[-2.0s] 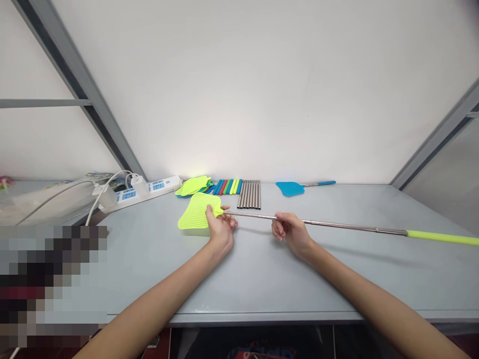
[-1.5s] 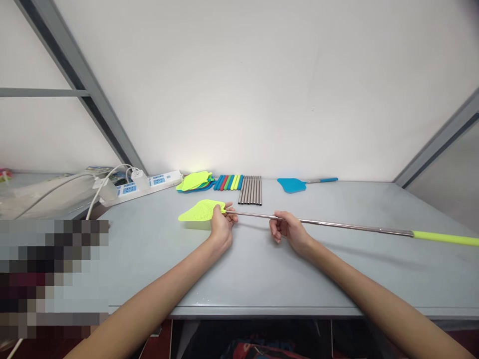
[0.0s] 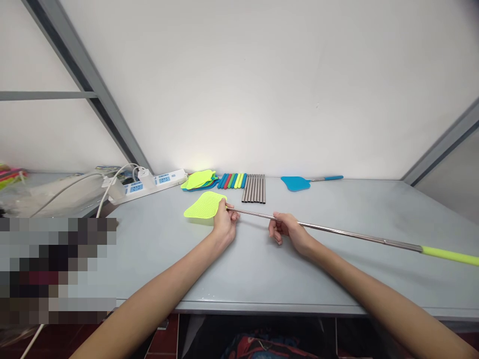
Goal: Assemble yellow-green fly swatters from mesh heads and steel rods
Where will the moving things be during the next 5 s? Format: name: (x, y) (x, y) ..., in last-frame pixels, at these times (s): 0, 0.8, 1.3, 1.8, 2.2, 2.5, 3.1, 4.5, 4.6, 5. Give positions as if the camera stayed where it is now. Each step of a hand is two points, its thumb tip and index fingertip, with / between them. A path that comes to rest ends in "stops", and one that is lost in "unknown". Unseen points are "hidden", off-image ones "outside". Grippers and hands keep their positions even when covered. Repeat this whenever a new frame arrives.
yellow-green fly swatter with telescopic steel rod: (320, 228) (320, 231) (321, 231) (318, 229) (316, 227) (318, 219) (308, 216) (301, 223) (300, 222) (308, 222)
left hand: (227, 199)/(228, 206) (228, 200)/(228, 209) (230, 201)/(233, 205) (224, 201)/(232, 205) (219, 200)/(231, 205) (222, 202)/(231, 204) (221, 213)/(231, 214) (226, 216)/(242, 220) (228, 216)/(243, 220) (231, 212)/(245, 217)
right hand: (275, 214)/(271, 236) (273, 215)/(270, 239) (273, 215)/(269, 240) (272, 215)/(269, 239) (272, 214)/(269, 238) (278, 211)/(275, 231) (280, 214)/(281, 233) (273, 221)/(276, 240) (274, 221)/(276, 240) (274, 218)/(270, 240)

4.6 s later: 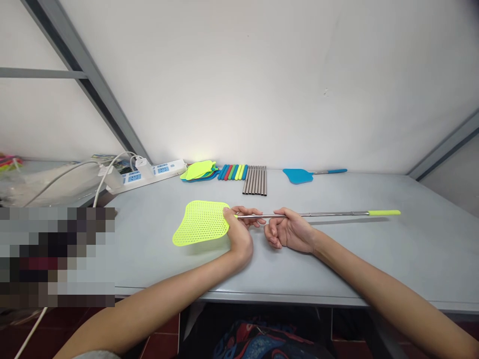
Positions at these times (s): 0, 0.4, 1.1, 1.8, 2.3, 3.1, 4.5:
yellow-green fly swatter with telescopic steel rod: (303, 214) (311, 214) (313, 210) (313, 208) (320, 205) (326, 203) (330, 205)
left hand: (228, 207)/(243, 212) (232, 204)/(246, 209) (241, 199)/(252, 209) (243, 198)/(256, 210) (258, 203)/(268, 219) (234, 181)/(225, 174) (237, 192)/(230, 187)
right hand: (275, 213)/(278, 232) (275, 211)/(271, 232) (279, 203)/(273, 218) (278, 201)/(276, 216) (281, 198)/(278, 212) (290, 195)/(285, 206) (286, 200)/(280, 218)

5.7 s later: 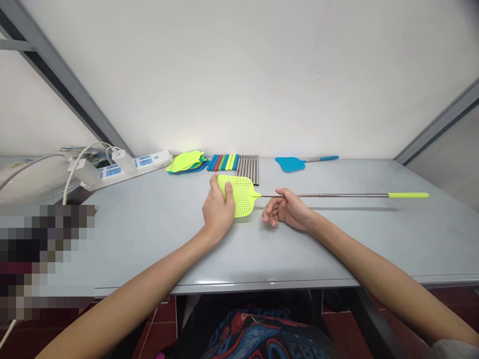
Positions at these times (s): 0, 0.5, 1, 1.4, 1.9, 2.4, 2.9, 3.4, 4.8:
yellow-green fly swatter with telescopic steel rod: (320, 194) (331, 192) (327, 195) (327, 197) (328, 201) (331, 201) (334, 201) (339, 199) (326, 192)
left hand: (229, 185)/(220, 176) (233, 185)/(225, 179) (232, 186)/(222, 176) (234, 187)/(220, 176) (235, 189)/(221, 175) (236, 189)/(224, 176) (236, 184)/(228, 174) (234, 183)/(232, 175) (224, 175)/(221, 167)
right hand: (276, 193)/(271, 213) (277, 189)/(268, 213) (277, 194)/(272, 213) (274, 195)/(270, 215) (273, 197)/(268, 217) (272, 198)/(266, 219) (273, 191)/(264, 216) (269, 190)/(263, 212) (279, 183)/(286, 200)

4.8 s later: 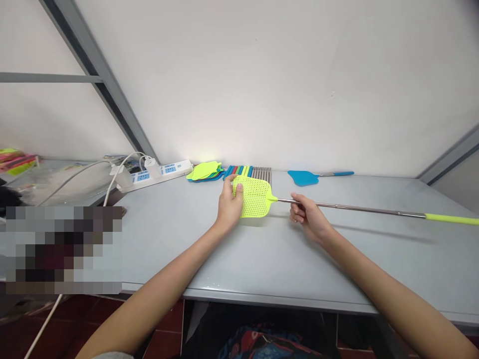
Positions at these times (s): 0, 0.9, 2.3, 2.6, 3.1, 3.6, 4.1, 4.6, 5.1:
yellow-green fly swatter with telescopic steel rod: (341, 206) (321, 191) (314, 196) (310, 198) (300, 199) (293, 208) (296, 207) (302, 206) (299, 209)
left hand: (240, 185)/(238, 177) (226, 177)/(224, 170) (244, 191)/(234, 182) (257, 200)/(252, 188) (266, 209)/(272, 207) (270, 213)/(264, 218) (270, 214)/(266, 221) (270, 211)/(264, 223) (277, 217)/(266, 233)
right hand: (294, 195)/(300, 212) (320, 181)/(318, 192) (309, 192)/(315, 197) (305, 193)/(309, 196) (303, 192)/(302, 193) (321, 195)/(327, 202) (330, 185)/(333, 201) (340, 180)/(338, 202) (338, 178)/(339, 201)

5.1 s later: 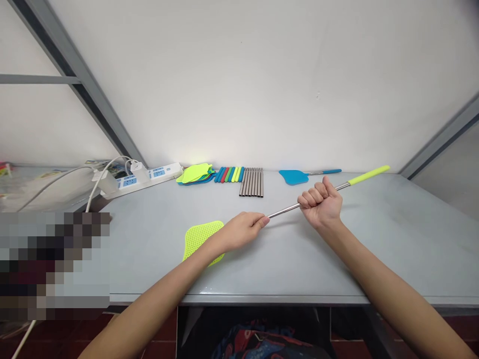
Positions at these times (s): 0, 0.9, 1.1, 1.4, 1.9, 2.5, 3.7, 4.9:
yellow-green fly swatter with telescopic steel rod: (289, 208) (283, 216) (281, 219) (281, 221) (283, 221) (278, 207) (277, 204) (279, 212)
left hand: (268, 218)/(258, 234) (268, 225)/(260, 229) (267, 227)/(259, 230) (268, 228)/(259, 232) (269, 230)/(261, 233) (265, 214)/(255, 221) (264, 211)/(257, 219) (268, 218)/(261, 225)
right hand: (326, 177)/(327, 199) (312, 196)/(318, 209) (310, 200)/(315, 212) (308, 203)/(314, 214) (308, 204)/(313, 217) (312, 186)/(305, 190) (313, 183)/(300, 179) (304, 190)/(310, 205)

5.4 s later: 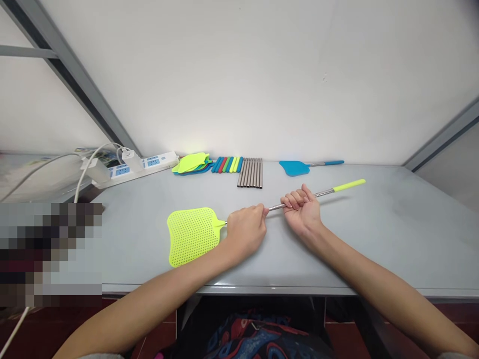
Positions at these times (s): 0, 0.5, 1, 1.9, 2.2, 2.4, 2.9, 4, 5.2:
yellow-green fly swatter with telescopic steel rod: (278, 206) (278, 209) (277, 206) (278, 202) (280, 203) (279, 205) (281, 203) (281, 202) (289, 198)
left hand: (266, 212)/(260, 219) (268, 212)/(264, 221) (269, 210)/(262, 217) (264, 207)/(268, 205) (260, 213)/(275, 203) (265, 215)/(279, 203) (266, 212)/(273, 206) (263, 210)/(266, 214) (258, 205)/(262, 210)
right hand: (303, 185)/(307, 203) (298, 188)/(303, 206) (296, 189)/(301, 204) (301, 190)/(306, 197) (300, 190)/(306, 198) (298, 190)/(304, 198) (301, 187)/(306, 194) (300, 187)/(307, 193) (308, 181)/(315, 188)

